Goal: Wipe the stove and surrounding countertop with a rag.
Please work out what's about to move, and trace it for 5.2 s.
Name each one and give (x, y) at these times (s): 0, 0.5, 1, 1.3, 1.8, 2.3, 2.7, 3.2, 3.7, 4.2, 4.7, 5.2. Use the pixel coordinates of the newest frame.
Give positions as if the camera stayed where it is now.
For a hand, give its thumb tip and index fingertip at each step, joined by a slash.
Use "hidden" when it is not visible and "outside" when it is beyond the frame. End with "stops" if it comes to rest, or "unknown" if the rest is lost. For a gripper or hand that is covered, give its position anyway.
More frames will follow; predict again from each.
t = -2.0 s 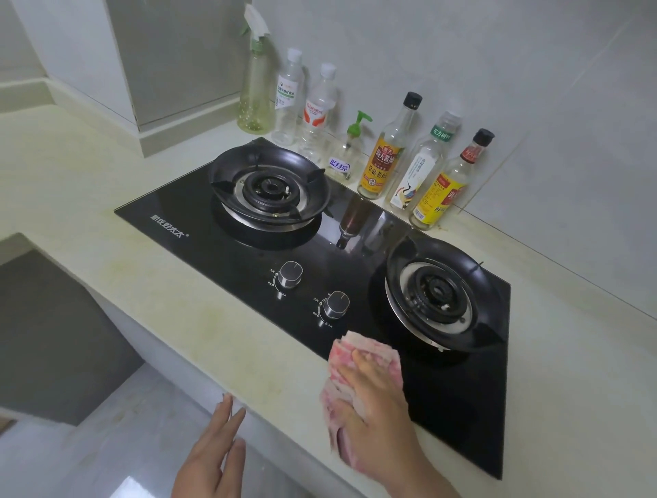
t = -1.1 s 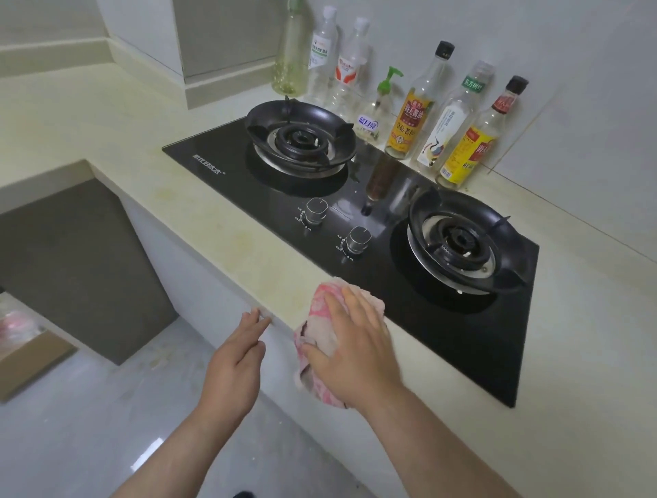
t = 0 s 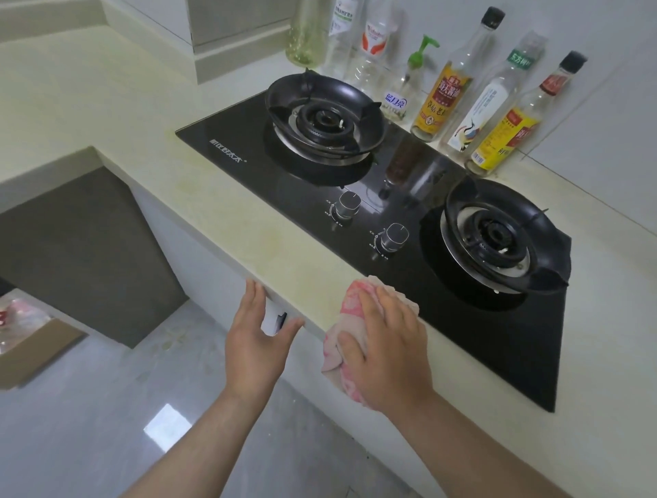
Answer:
pink and white rag: (359, 329) (317, 296) (348, 324) (356, 329) (332, 306) (286, 270) (262, 253) (307, 288) (276, 263) (223, 221) (238, 234) (256, 247)
left hand: (300, 316)/(256, 277) (277, 311)/(257, 281) (277, 302)/(247, 275) (280, 297)/(222, 251) (278, 297)/(220, 255) (228, 279)/(224, 260) (219, 256)/(207, 245) (220, 252)/(184, 216) (207, 247)/(178, 218) (168, 218)/(148, 190) (156, 208)/(147, 189) (156, 214)/(145, 187)
right hand: (346, 333)/(363, 293) (301, 299)/(319, 259) (338, 326)/(350, 284) (345, 333)/(360, 294) (320, 313)/(336, 277) (270, 273)/(291, 243) (247, 253)/(266, 221) (292, 291)/(311, 253) (263, 265)/(284, 233) (205, 220)/(231, 191) (225, 237)/(246, 206) (239, 251)/(271, 222)

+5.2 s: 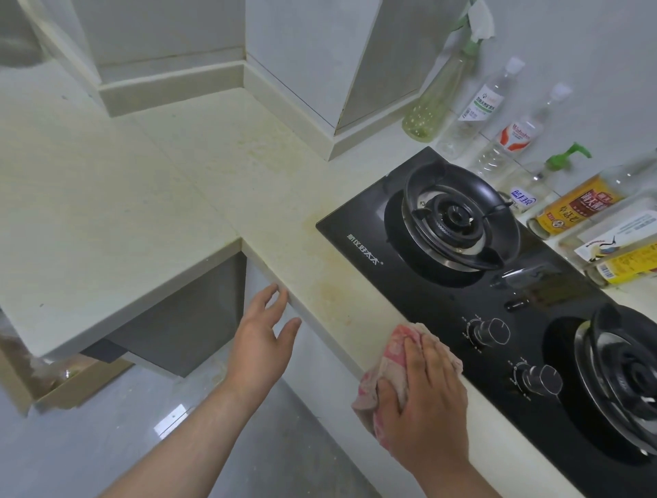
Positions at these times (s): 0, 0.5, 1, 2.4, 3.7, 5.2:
pink and white rag: (398, 373) (358, 330) (329, 300) (315, 293) (261, 218) (299, 191)
left hand: (295, 317)/(284, 284) (307, 311)/(268, 250) (286, 306)/(262, 258) (244, 306)/(259, 263) (232, 309)/(225, 278) (309, 298)/(245, 236)
right hand: (384, 380)/(409, 340) (344, 337)/(369, 297) (315, 304)/(337, 264) (294, 301)/(324, 253) (247, 206)/(265, 171) (298, 182)/(325, 159)

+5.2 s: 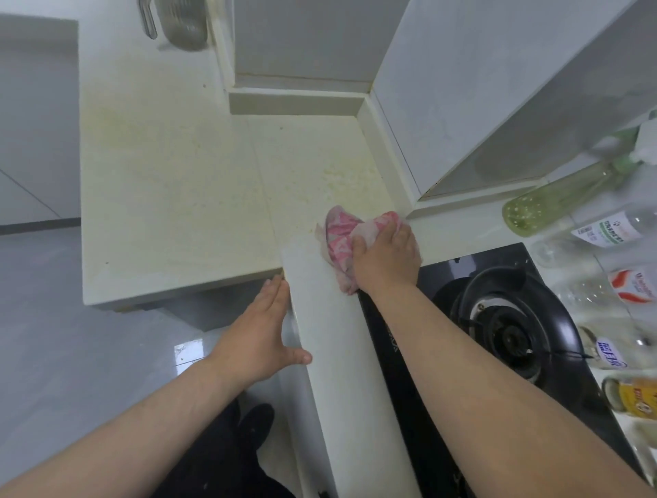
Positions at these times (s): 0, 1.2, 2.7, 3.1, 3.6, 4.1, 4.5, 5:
pink and white rag: (357, 242) (359, 244) (336, 193) (332, 149) (337, 180) (337, 205) (299, 152) (290, 147)
left hand: (314, 355)/(285, 269) (315, 353)/(287, 267) (355, 298)/(333, 232) (355, 299)/(336, 233) (355, 299)/(333, 232) (355, 300)/(334, 230) (345, 336)/(331, 278) (340, 315)/(332, 285)
right hand: (358, 236)/(397, 221) (338, 250)/(386, 230) (327, 206)/(351, 166) (330, 165)/(341, 124) (344, 209)/(345, 155) (340, 229)/(338, 176) (305, 169)/(298, 126) (301, 156)/(288, 122)

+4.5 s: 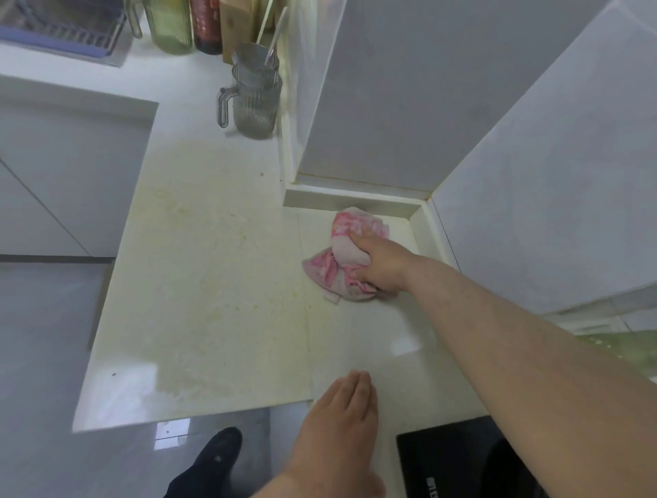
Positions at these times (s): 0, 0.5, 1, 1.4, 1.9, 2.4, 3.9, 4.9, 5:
pink and white rag: (347, 255) (338, 247) (383, 243) (385, 255) (385, 277) (383, 244) (376, 251) (357, 248) (351, 249)
left hand: outside/(364, 412) (373, 475)/(364, 422) (354, 391)/(355, 410) (382, 469)/(377, 366) (357, 106)/(305, 30) (375, 76)/(338, 6) (373, 78)/(334, 7) (374, 76)/(330, 7) (374, 75)/(328, 9)
right hand: (351, 274)/(350, 226) (349, 259)/(340, 221) (389, 259)/(381, 230) (399, 274)/(389, 249) (399, 283)/(392, 247) (392, 245)/(387, 216) (384, 240)/(394, 222) (366, 238)/(366, 213) (357, 238)/(358, 213)

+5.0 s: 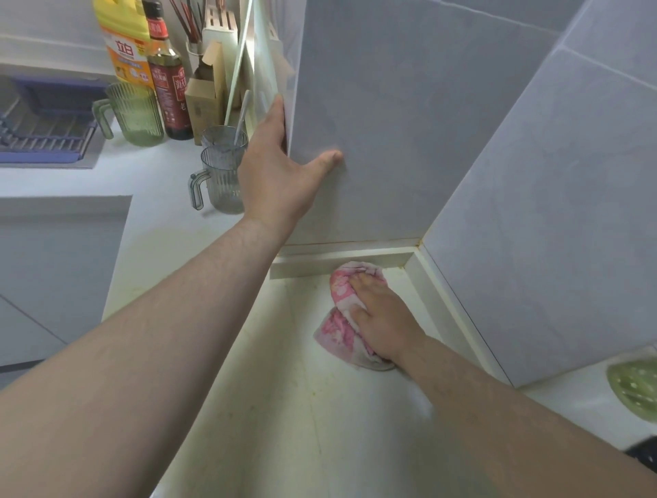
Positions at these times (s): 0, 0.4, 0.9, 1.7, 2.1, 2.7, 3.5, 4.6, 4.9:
pink and white rag: (349, 314) (332, 379) (329, 315) (397, 272) (321, 269) (282, 288) (385, 290) (301, 368) (303, 407)
left hand: (338, 147)/(282, 93) (336, 145)/(286, 94) (336, 146)/(287, 95) (336, 148)/(282, 94) (330, 152)/(279, 98) (320, 159)/(286, 100) (321, 158)/(282, 98) (301, 175)/(281, 132) (74, 417)/(102, 373)
right hand: (353, 301)/(350, 273) (334, 370)/(330, 327) (336, 293)/(330, 287) (392, 264)/(396, 259) (316, 279)/(319, 266) (272, 293)/(282, 260) (387, 277)/(395, 265) (298, 380)/(296, 348) (301, 426)/(299, 385)

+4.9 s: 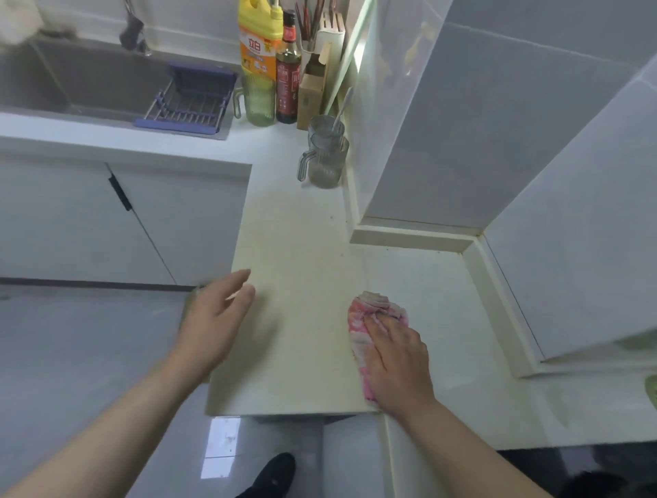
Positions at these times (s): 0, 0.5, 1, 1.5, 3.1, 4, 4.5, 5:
pink and white rag: (370, 334) (363, 327) (358, 270) (347, 367) (334, 258) (316, 261) (308, 216) (292, 237)
left hand: (258, 286)/(263, 271) (223, 440)/(222, 383) (227, 421)/(224, 385) (223, 419)/(225, 389) (226, 263)/(247, 259) (226, 271)/(245, 259) unknown
right hand: (369, 343)/(366, 321) (363, 329)/(362, 301) (356, 266)/(355, 249) (347, 370)/(346, 336) (334, 248)/(335, 236) (314, 257)/(315, 236) (306, 206)/(305, 195) (289, 232)/(286, 221)

